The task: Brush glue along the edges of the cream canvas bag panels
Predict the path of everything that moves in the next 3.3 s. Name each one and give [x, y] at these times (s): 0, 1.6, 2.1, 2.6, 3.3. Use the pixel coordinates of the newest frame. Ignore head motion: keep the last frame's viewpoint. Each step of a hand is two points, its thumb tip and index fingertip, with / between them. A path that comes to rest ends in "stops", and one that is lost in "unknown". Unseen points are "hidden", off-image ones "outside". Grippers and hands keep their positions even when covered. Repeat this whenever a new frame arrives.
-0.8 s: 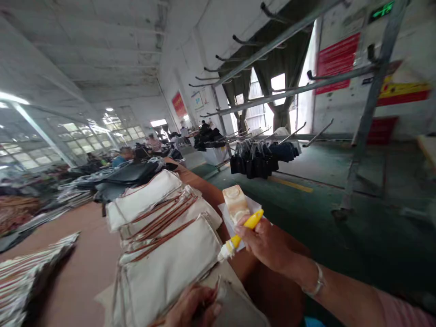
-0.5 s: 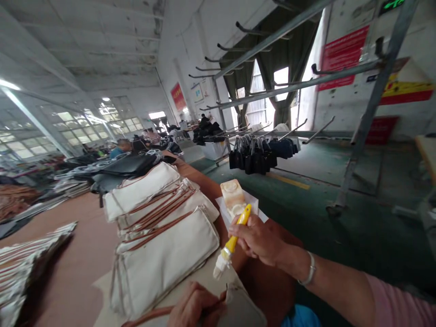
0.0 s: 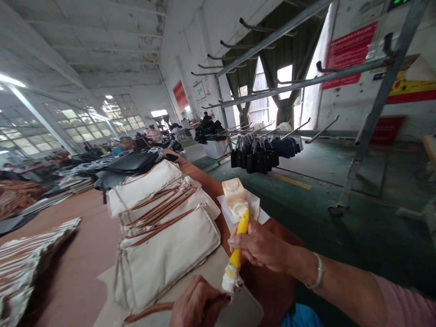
yellow-handled glue brush: [236, 252] hidden hidden [234, 252] [276, 232]
cream canvas bag panel with brown trim: [169, 256] [169, 256] [169, 256] [169, 256] [179, 239]
left hand: [220, 296]/[215, 304] outside unknown

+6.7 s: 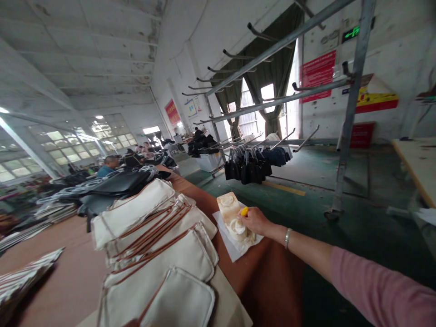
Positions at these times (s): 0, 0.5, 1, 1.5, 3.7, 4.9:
yellow-handled glue brush: [243, 213] [246, 228] [249, 220] [218, 256] hidden hidden
cream canvas bag panel with brown trim: hidden [177, 326] [177, 326] outside outside [83, 304]
cream canvas bag panel with brown trim: [153, 272] [153, 272] [153, 272] [153, 272] [153, 272] [166, 274]
right hand: [238, 218]/[238, 223] [246, 233]/[243, 233] [250, 213]/[250, 219] [216, 240]/[220, 251] unknown

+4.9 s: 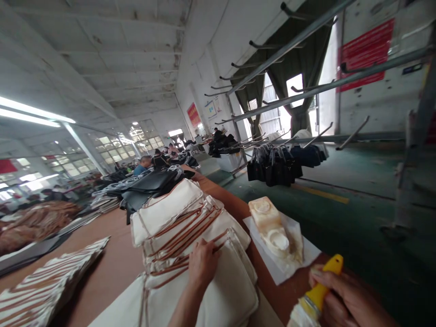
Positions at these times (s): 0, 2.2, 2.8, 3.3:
yellow-handled glue brush: hidden [344, 267] [292, 223] [306, 239]
cream canvas bag panel with brown trim: [204, 286] hidden hidden outside

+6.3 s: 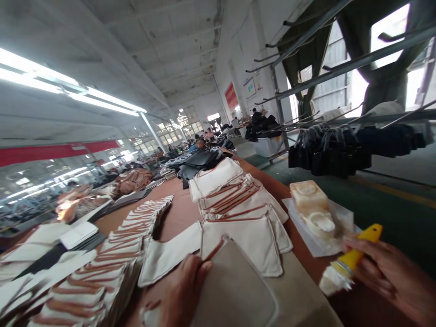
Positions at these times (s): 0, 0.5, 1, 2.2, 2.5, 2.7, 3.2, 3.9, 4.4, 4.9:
yellow-handled glue brush: [351, 260] hidden hidden [430, 264] outside outside outside [365, 285] [354, 276] [372, 301]
cream canvas bag panel with brown trim: [228, 291] [169, 259] [174, 250] stops
cream canvas bag panel with brown trim: [245, 240] [245, 240] [239, 224] [281, 276] [273, 313] [274, 326] outside outside outside outside
left hand: [207, 266]/[203, 275] [179, 221]/[173, 229] [230, 208]/[230, 209] [258, 249]/[257, 249] [248, 279]/[246, 274] [253, 288]/[252, 276] [261, 297]/[265, 299] [281, 272]/[283, 276] [289, 279]/[286, 287] outside

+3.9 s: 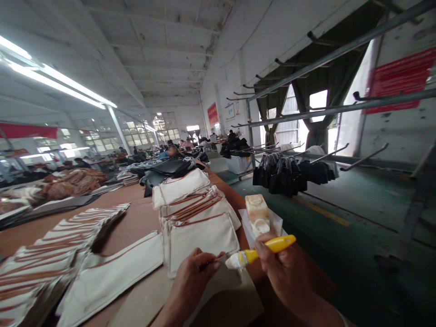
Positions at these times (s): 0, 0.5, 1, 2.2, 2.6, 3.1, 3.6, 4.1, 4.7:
yellow-handled glue brush: [259, 252] [255, 248] [262, 261] [372, 229] [291, 231] [279, 242] [272, 239] [262, 238] [268, 236]
cream canvas bag panel with brown trim: [215, 295] [221, 294] [212, 318] hidden [219, 287] [229, 285] [232, 287] [242, 288] [245, 292]
left hand: [220, 260]/[222, 265] [225, 265]/[223, 274] [232, 302]/[237, 306] unknown
right hand: [255, 244]/[253, 254] [251, 238]/[249, 246] [257, 250]/[259, 260] [376, 217]/[372, 224] [293, 221]/[292, 231] [283, 232]/[282, 242] [275, 228]/[276, 241] [262, 226]/[260, 237] [266, 225]/[268, 237]

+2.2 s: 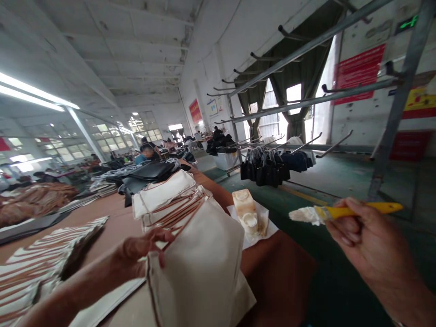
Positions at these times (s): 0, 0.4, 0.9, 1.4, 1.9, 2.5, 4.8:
yellow-handled glue brush: [341, 213] [274, 224] [265, 235] [258, 234] [247, 235] [253, 232] [258, 242]
cream canvas bag panel with brown trim: hidden [211, 292] [222, 287] [224, 288] [232, 289] [234, 293] [134, 263]
right hand: [343, 201]/[340, 208] [275, 214]/[275, 223] [267, 225]/[268, 234] [260, 223]/[262, 235] [246, 223]/[246, 234] [250, 222]/[252, 233] [258, 231]/[259, 242]

